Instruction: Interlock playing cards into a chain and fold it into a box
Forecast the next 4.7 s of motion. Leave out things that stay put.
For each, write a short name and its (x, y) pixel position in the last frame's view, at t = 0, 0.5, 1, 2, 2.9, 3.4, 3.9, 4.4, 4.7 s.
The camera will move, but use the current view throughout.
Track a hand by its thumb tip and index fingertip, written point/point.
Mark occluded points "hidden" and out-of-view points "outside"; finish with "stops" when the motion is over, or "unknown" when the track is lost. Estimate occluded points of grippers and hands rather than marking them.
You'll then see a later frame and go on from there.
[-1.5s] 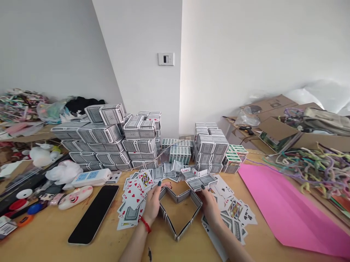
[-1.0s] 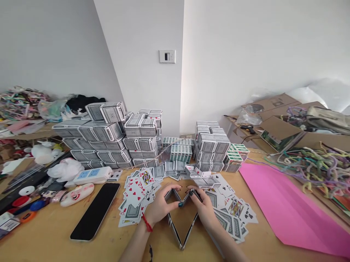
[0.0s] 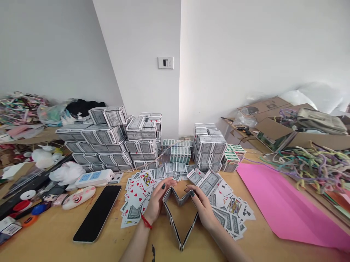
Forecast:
heart-shaped playing card frame: (181, 215) (184, 214) (184, 215) (185, 215) (184, 209) (186, 205) stops
interlocked playing card lid panel: (204, 180) (206, 182) (205, 186) (208, 189) (215, 183) (217, 181) (220, 187) (220, 181) (220, 184)
left hand: (167, 188)/(174, 180) (165, 183)/(175, 184) (165, 183)/(175, 187) (166, 184)/(176, 190) (168, 190)/(175, 190) (166, 191)/(174, 189) (175, 199)/(182, 201) (165, 188)/(171, 189) (170, 190)/(176, 189)
right hand: (193, 194)/(188, 189) (218, 183)/(222, 176) (217, 184)/(221, 175) (223, 182)/(220, 180) (221, 184)/(220, 182) (228, 183)/(225, 178) (228, 185)/(224, 180) (227, 186)/(224, 179) (226, 187)/(223, 183)

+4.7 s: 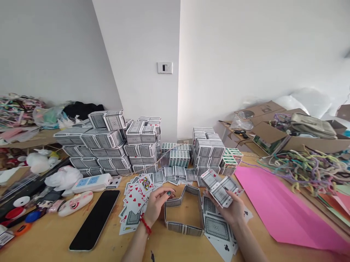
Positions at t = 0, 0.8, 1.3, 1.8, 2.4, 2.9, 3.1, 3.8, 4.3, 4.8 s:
heart-shaped playing card frame: (185, 210) (183, 210) (179, 206) (177, 207) (177, 216) stops
interlocked playing card lid panel: (219, 188) (221, 186) (219, 186) (196, 195) (182, 189) (182, 191) (182, 192) (180, 190) (177, 193) (176, 193)
left hand: (170, 194)/(175, 193) (187, 189)/(195, 193) (178, 180)/(183, 172) (174, 186)/(183, 193) (179, 190)/(180, 179) (176, 209)/(178, 184) (172, 216)/(176, 183) (171, 216)/(174, 188) (166, 206)/(172, 203) (166, 205)/(169, 201)
right hand: (225, 191)/(222, 187) (225, 189)/(225, 186) (219, 190)/(219, 188) (206, 198)/(197, 189) (200, 195)/(184, 173) (194, 205)/(188, 175) (195, 205)/(190, 177) (195, 191)/(195, 171) (189, 192)/(186, 184) (186, 189)/(187, 181)

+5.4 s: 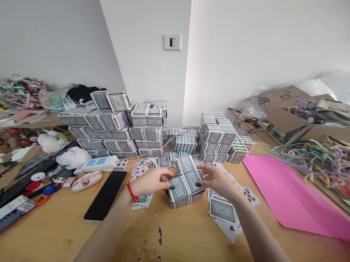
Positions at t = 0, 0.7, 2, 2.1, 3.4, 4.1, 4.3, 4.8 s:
left hand: (173, 186)/(176, 179) (173, 184)/(177, 178) (175, 186)/(179, 181) (176, 187)/(179, 181) (177, 190)/(180, 181) (177, 191)/(181, 181) (178, 192)/(179, 183) (178, 194)/(177, 186)
right hand: (198, 183)/(195, 169) (202, 185)/(198, 170) (203, 184)/(199, 170) (203, 184)/(199, 171) (204, 185)/(200, 180) (205, 187)/(207, 182) (205, 187)/(206, 182) (206, 201)/(203, 192)

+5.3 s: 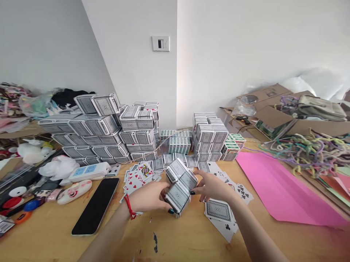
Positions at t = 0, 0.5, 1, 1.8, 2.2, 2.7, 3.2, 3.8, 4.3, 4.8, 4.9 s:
heart-shaped playing card frame: (179, 198) (183, 199) (184, 201) (184, 201) (184, 200) (180, 190) (179, 188) (184, 196) stops
interlocked playing card lid panel: (180, 184) (182, 183) (183, 180) (184, 178) (186, 176) (187, 175) (188, 175) (185, 178) stops
left hand: (174, 213)/(175, 198) (178, 211)/(178, 196) (178, 192)/(177, 189) (186, 189)/(181, 182) (192, 195)/(184, 179) (193, 193)/(186, 176) (190, 192)/(186, 176) (186, 195)/(181, 186) (187, 195)/(183, 181) (186, 195)/(183, 183) (186, 195)/(183, 185)
right hand: (194, 191)/(192, 177) (195, 190)/(191, 169) (194, 201)/(192, 169) (197, 207)/(195, 170) (198, 207)/(195, 170) (200, 207)/(193, 170) (200, 208)/(194, 170) (198, 208)/(194, 172) (200, 207)/(194, 171) (197, 209)/(195, 171) (197, 209)/(194, 172)

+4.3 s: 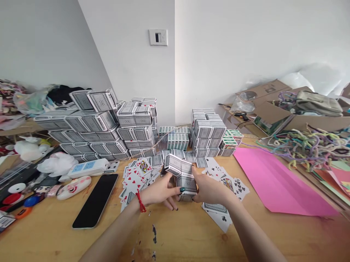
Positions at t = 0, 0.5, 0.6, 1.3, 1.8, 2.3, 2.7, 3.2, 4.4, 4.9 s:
left hand: (185, 189)/(181, 176) (184, 189)/(181, 178) (184, 189)/(180, 179) (183, 190)/(177, 190) (183, 191)/(178, 192) (184, 192)/(177, 195) (184, 193)/(177, 197) (184, 193)/(180, 194) (188, 190)/(181, 193) (185, 185)/(181, 199)
right hand: (197, 201)/(192, 166) (194, 202)/(192, 167) (194, 203)/(192, 167) (194, 202)/(192, 167) (194, 202)/(192, 167) (194, 203)/(192, 167) (194, 202)/(192, 167) (195, 201)/(191, 167) (186, 196)/(188, 174) (185, 198)/(191, 170)

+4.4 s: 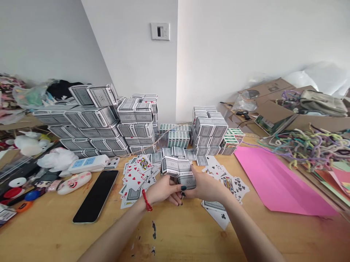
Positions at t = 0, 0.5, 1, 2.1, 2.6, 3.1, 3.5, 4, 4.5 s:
heart-shaped playing card frame: (180, 183) (179, 182) (179, 182) (177, 176) (173, 174) (173, 192) (176, 192) stops
interlocked playing card lid panel: (180, 172) (178, 171) (179, 173) (176, 167) (175, 171) (173, 182) (175, 183) stops
left hand: (188, 187)/(181, 190) (186, 182)/(181, 196) (182, 181)/(179, 196) (176, 178)/(176, 175) (166, 170)/(154, 156) (170, 174)/(165, 165) (175, 186)/(172, 171) (175, 186)/(180, 182) (172, 181)/(174, 181)
right hand: (186, 194)/(188, 172) (185, 196)/(191, 168) (189, 192)/(189, 180) (181, 185)/(192, 160) (181, 176)/(187, 164) (183, 190)/(183, 162) (183, 190)/(181, 158) (182, 192)/(178, 161) (182, 190)/(179, 162)

